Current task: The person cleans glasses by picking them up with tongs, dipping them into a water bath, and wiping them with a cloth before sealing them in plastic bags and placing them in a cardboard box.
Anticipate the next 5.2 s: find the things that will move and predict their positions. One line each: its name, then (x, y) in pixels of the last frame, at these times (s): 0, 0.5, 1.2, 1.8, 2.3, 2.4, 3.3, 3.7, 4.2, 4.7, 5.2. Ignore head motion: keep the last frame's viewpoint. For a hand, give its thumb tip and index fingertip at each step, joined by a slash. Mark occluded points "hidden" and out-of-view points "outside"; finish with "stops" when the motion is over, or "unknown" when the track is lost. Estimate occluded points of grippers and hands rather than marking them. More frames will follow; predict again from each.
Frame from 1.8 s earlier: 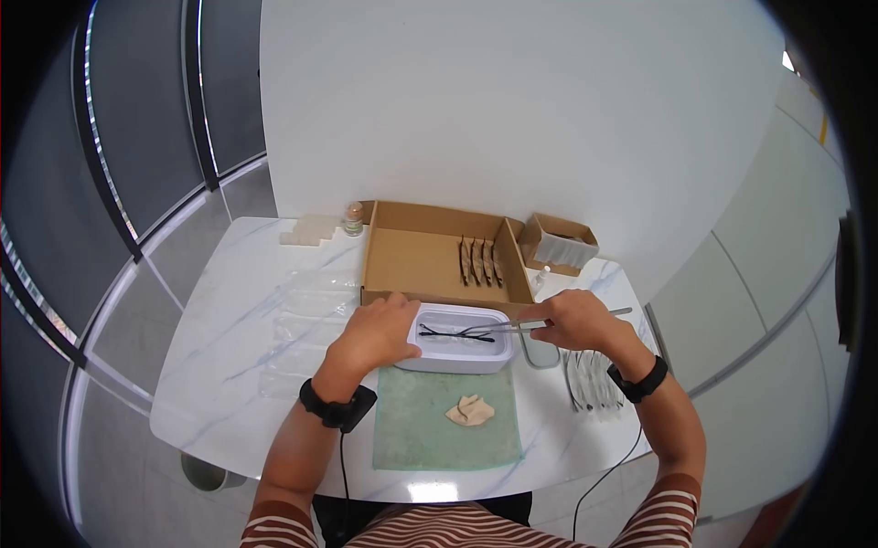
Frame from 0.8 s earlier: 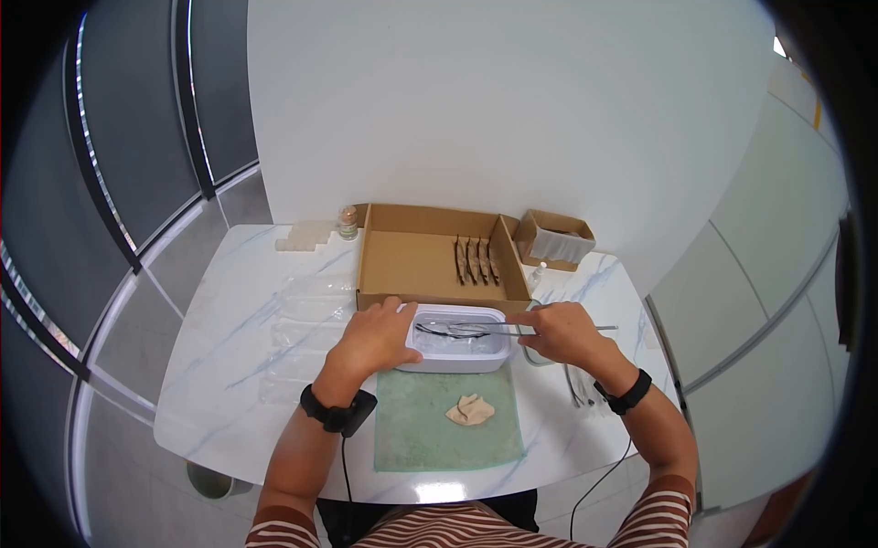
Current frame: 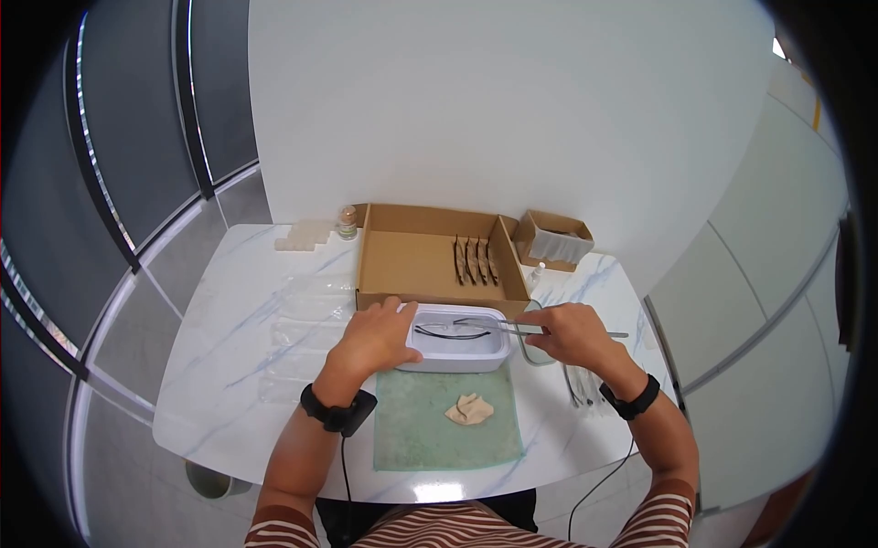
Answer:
long metal tongs: (535, 329) (529, 330) (544, 328) (527, 307) (532, 315) (534, 319) (543, 335) (528, 331) (531, 339) (549, 339) (546, 338)
right hand: (532, 344)/(521, 323) (524, 343)/(513, 322) (542, 341)/(531, 322) (529, 324)/(510, 308) (528, 333)/(513, 316) (531, 336)/(517, 320) (538, 349)/(525, 329) (527, 347)/(513, 331) (523, 353)/(514, 329) (542, 356)/(536, 331) (541, 353)/(531, 329)

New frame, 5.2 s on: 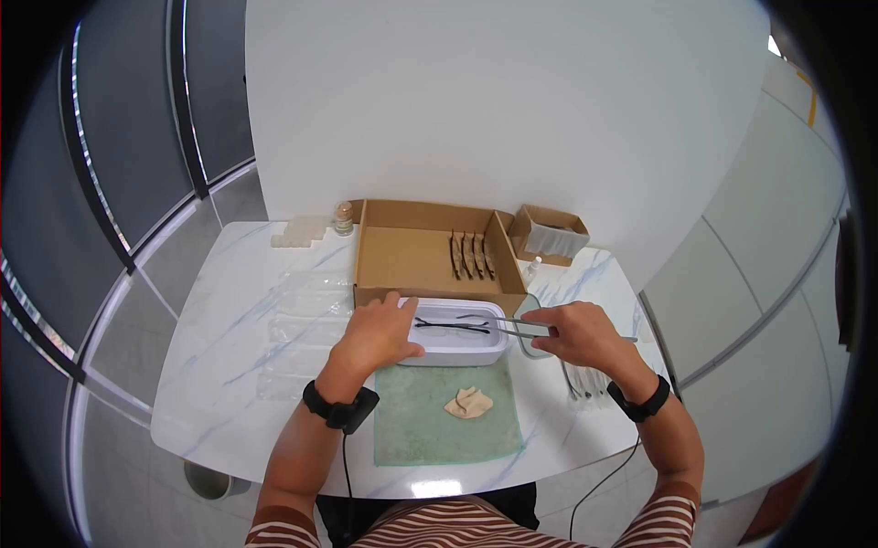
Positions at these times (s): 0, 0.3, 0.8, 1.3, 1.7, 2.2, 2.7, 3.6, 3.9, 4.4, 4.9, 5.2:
long metal tongs: (545, 330) (541, 320) (523, 314) (535, 311) (531, 318) (529, 316) (532, 317) (534, 330) (538, 333) (538, 330) (547, 318) (538, 300)
rimless glasses with black temples: (451, 326) (451, 326) (448, 334) (455, 323) (453, 332) (453, 330) (451, 324) (455, 326) (461, 328) (461, 327) (475, 298) (475, 273)
left hand: (417, 354)/(410, 304) (417, 354)/(409, 304) (418, 354)/(411, 304) (417, 354)/(411, 304) (399, 318)/(391, 279) (388, 269)/(383, 266) (389, 273)/(384, 270) (393, 365)/(390, 323) (400, 366)/(398, 324) (398, 363)/(396, 328) (390, 296)/(384, 296) (365, 253)/(367, 262)
right hand: (539, 345)/(529, 322) (537, 336)/(525, 314) (520, 334)/(505, 316) (536, 323)/(520, 309) (528, 330)/(514, 320) (529, 330)/(512, 317) (530, 331)/(517, 315) (530, 341)/(519, 327) (533, 344)/(524, 330) (532, 343)/(523, 328) (548, 329)/(540, 311) (552, 318)/(546, 297)

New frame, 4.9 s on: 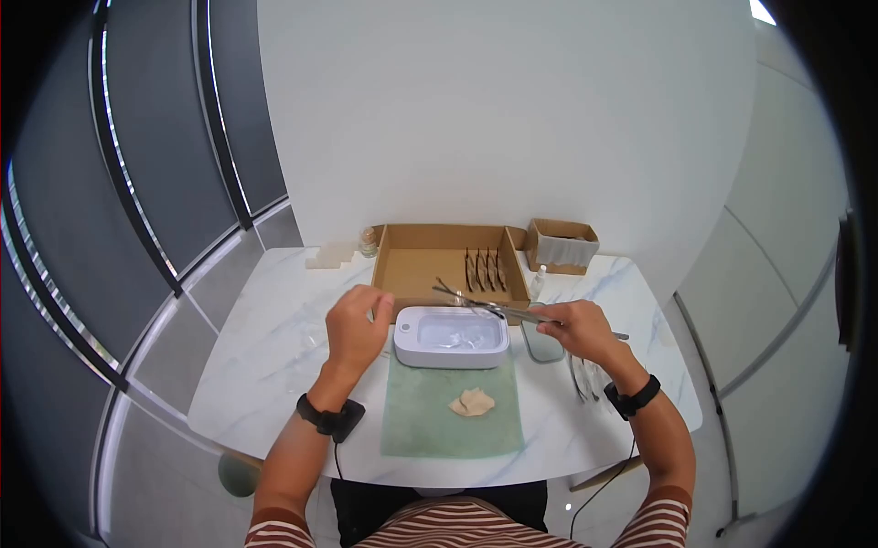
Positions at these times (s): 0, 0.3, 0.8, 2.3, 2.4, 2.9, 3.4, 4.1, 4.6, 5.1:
long metal tongs: (539, 318) (525, 300) (507, 298) (499, 384) (499, 385) (558, 364) (552, 368) (539, 353) stops
rimless glasses with black temples: (469, 301) (464, 277) (452, 280) (436, 379) (435, 377) (434, 374) (434, 374) (434, 374) (446, 377) (433, 381)
small beige wiping cloth: (472, 403) (472, 403) (472, 403) (472, 403) (472, 403) (472, 403) (472, 403) (472, 403) (460, 404) (432, 381)
left hand: (386, 298)/(383, 298) (357, 260)/(361, 267) (325, 247)/(343, 252) (359, 247)/(365, 257) (362, 247)/(367, 256) (359, 248)/(365, 258) (366, 248)/(371, 260) (378, 248)/(380, 259) (417, 369)/(414, 364) (413, 387)/(408, 381)
right hand: (540, 328)/(533, 312) (540, 317)/(532, 297) (530, 321)/(518, 298) (518, 397)/(503, 376) (522, 397)/(508, 374) (554, 373)/(565, 349) (547, 371)/(559, 354) (526, 355)/(541, 344) (466, 413)/(466, 402) (443, 388)/(441, 379)

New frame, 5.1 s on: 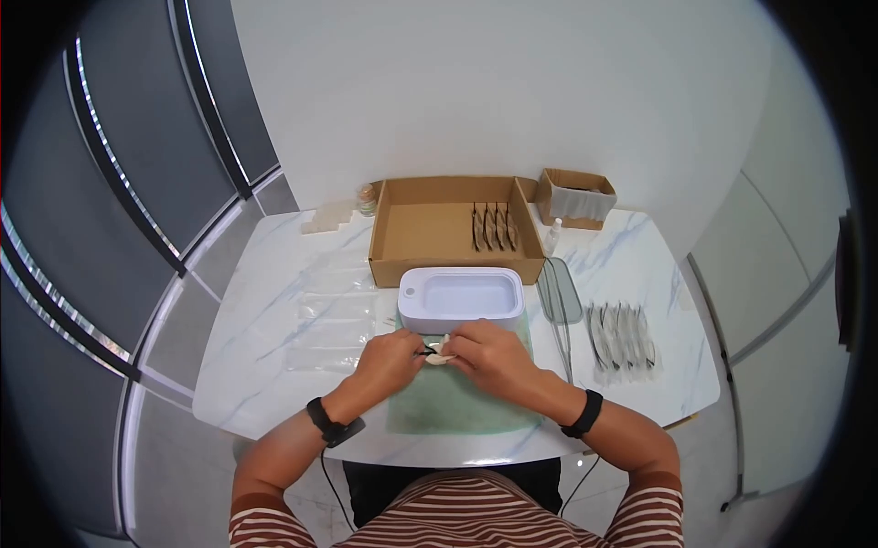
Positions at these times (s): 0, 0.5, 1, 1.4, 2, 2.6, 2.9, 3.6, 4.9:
rimless glasses with black temples: (442, 352) (445, 356) (451, 370) (450, 370) (479, 367) (449, 361) (467, 360) (456, 364) (479, 351)
small beige wiping cloth: (440, 353) (463, 358) (504, 356) (492, 359) (504, 358) (446, 369) (485, 360) hidden (517, 376)
left hand: (421, 358)/(415, 351) (416, 366)/(410, 360) (435, 380)/(434, 377) (440, 364)/(453, 358) (454, 368)/(452, 360) (437, 371)/(433, 364) (441, 374)/(432, 368) (433, 379)/(423, 369) (443, 366)/(445, 355)
right hand: (453, 361)/(450, 352) (474, 365)/(468, 360) (515, 368)/(512, 359) (506, 373)/(500, 363) (517, 368)/(515, 359) (459, 374)/(451, 366) (497, 365)/(488, 360) (472, 368)/(468, 358) (526, 324)/(522, 329)

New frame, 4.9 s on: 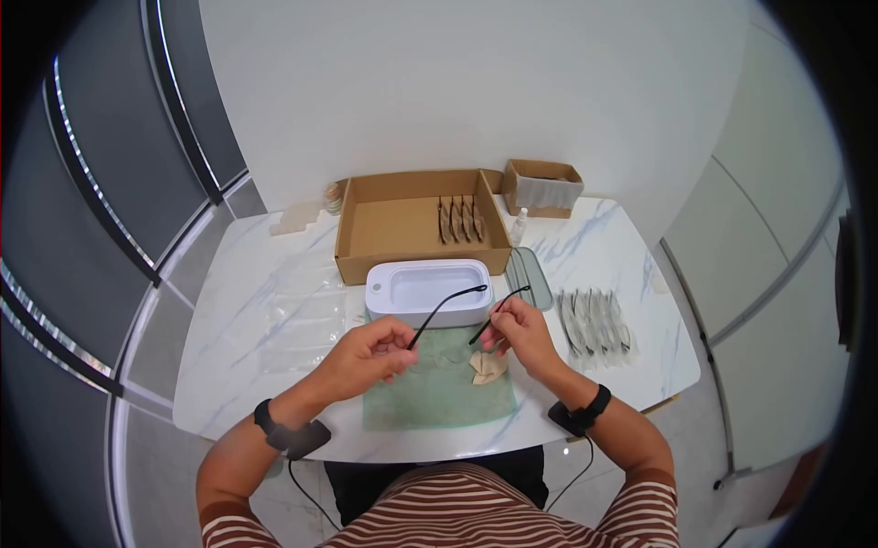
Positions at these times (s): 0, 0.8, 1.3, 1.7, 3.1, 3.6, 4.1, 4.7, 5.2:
rimless glasses with black temples: (447, 342) (446, 347) (453, 344) (452, 350) (461, 351) (451, 362) (446, 360) stops
small beige wiping cloth: (488, 366) (481, 369) (465, 349) (467, 345) (517, 305) (473, 351) (453, 342) (435, 371) (481, 373)
left hand: (411, 358)/(413, 347) (426, 353)/(431, 351) (436, 349)/(440, 347) (439, 353)/(443, 352) (434, 368)/(436, 357) (412, 380)/(412, 375) (411, 384)/(413, 377) (415, 385)/(415, 377) (405, 371)/(412, 363)
right hand: (494, 313)/(490, 318) (488, 382)/(476, 363) (474, 365)/(476, 353) (478, 354)/(474, 344) (533, 299)/(515, 289) (495, 375)/(477, 359) (479, 371)/(463, 349) (452, 406)/(429, 385) (494, 390)/(488, 378)

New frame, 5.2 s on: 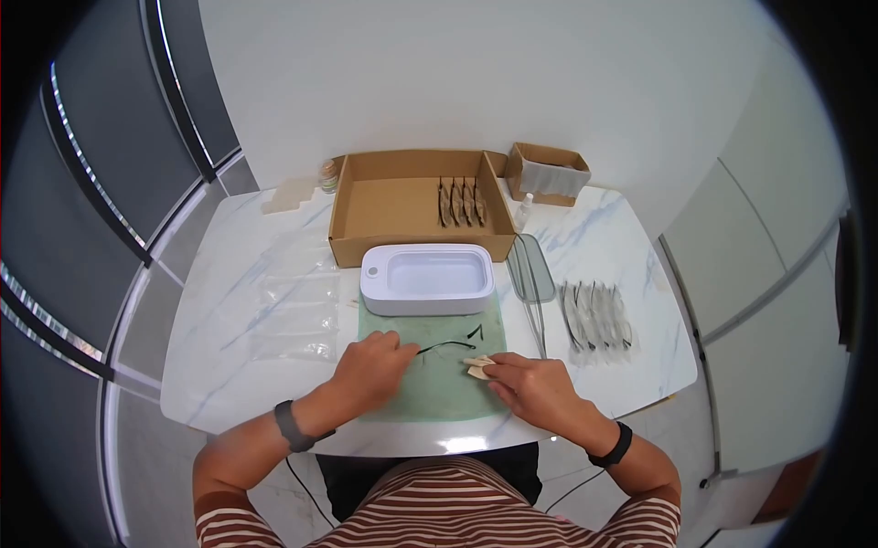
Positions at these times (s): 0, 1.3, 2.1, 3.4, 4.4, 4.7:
rimless glasses with black temples: (444, 347) (445, 352) (451, 345) (436, 322) (424, 192) (428, 206)
small beige wiping cloth: (481, 367) (477, 362) (469, 294) (480, 289) (469, 361) (469, 361)
left hand: (401, 362)/(409, 354) (408, 354)/(408, 354) (448, 356)/(448, 363) (427, 337)/(432, 337) (419, 194)/(417, 198) (423, 210)/(424, 214)
right hand: (494, 385)/(488, 372) (493, 378)/(488, 367) (496, 340)/(484, 303) (500, 329)/(493, 301) (464, 181)/(454, 178) (462, 190)/(458, 187)

